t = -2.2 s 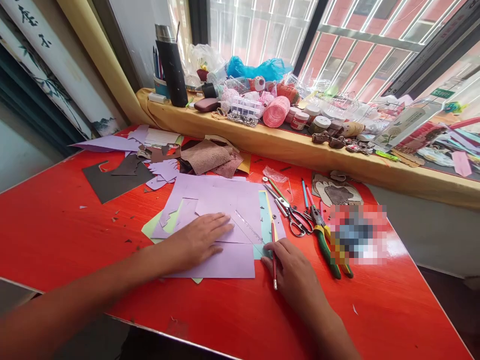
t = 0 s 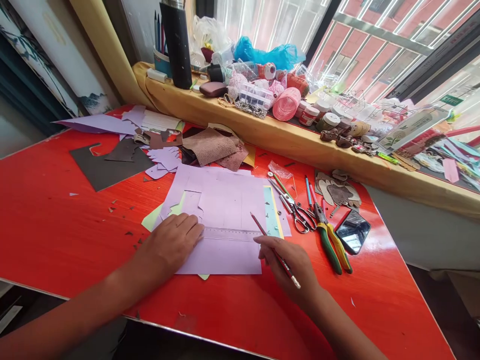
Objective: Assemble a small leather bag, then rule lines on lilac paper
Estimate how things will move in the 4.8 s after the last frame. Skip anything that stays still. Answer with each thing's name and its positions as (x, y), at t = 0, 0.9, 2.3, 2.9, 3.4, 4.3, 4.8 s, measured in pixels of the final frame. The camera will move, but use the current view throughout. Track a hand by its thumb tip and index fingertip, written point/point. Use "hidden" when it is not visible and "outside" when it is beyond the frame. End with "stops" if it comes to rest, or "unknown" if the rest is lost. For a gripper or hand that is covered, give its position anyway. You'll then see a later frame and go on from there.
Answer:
red pencil: (275, 250) (279, 218) (291, 223) stops
clear plastic ruler: (232, 235) (243, 228) (250, 228) stops
left hand: (199, 231)/(198, 234) (227, 259)/(233, 240) (220, 256)/(227, 234) stops
right hand: (266, 247)/(253, 243) (274, 214)/(260, 215) (284, 208)/(274, 226) (285, 207)/(275, 223) stops

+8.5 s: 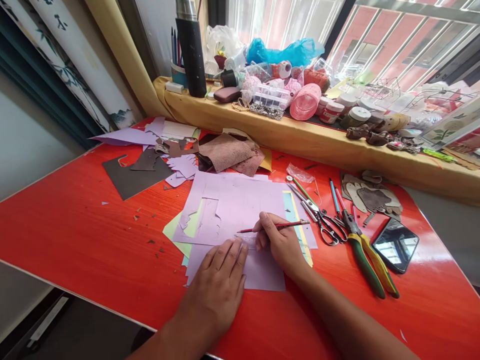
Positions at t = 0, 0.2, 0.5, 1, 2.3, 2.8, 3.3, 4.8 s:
red pencil: (273, 227) (271, 229) (270, 230) (269, 230) (270, 231) (271, 231) (270, 232) (302, 238)
right hand: (259, 211)/(255, 233) (256, 214)/(252, 234) (255, 215)/(251, 235) (254, 215)/(250, 236) (254, 216)/(250, 237) (256, 215)/(252, 236) (254, 216)/(250, 238) (289, 222)/(284, 244)

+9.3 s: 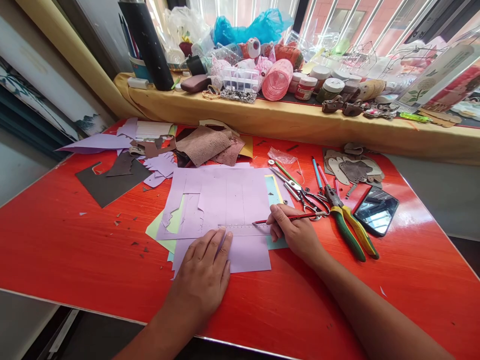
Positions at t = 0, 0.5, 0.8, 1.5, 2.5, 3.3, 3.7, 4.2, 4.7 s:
red pencil: (284, 218) (290, 217) (290, 218) (295, 218) (297, 218) (300, 218) (298, 218) (296, 221) (290, 230)
clear plastic ruler: (250, 230) (250, 230) (250, 230) (250, 232) (245, 231) (249, 239) (249, 250) (243, 257) (241, 259)
left hand: (226, 256)/(233, 234) (226, 256)/(233, 234) (226, 256)/(233, 234) (224, 257)/(233, 237) (225, 259)/(233, 240) (225, 254)/(232, 236) (228, 246)/(237, 231) (237, 243)/(243, 232) (235, 245)/(242, 234)
right hand: (271, 204)/(270, 225) (275, 203)/(271, 223) (273, 204)/(270, 224) (279, 202)/(275, 223) (280, 203)/(275, 222) (284, 202)/(277, 221) (282, 202)/(275, 223) (280, 205)/(274, 227) (272, 213)/(266, 236)

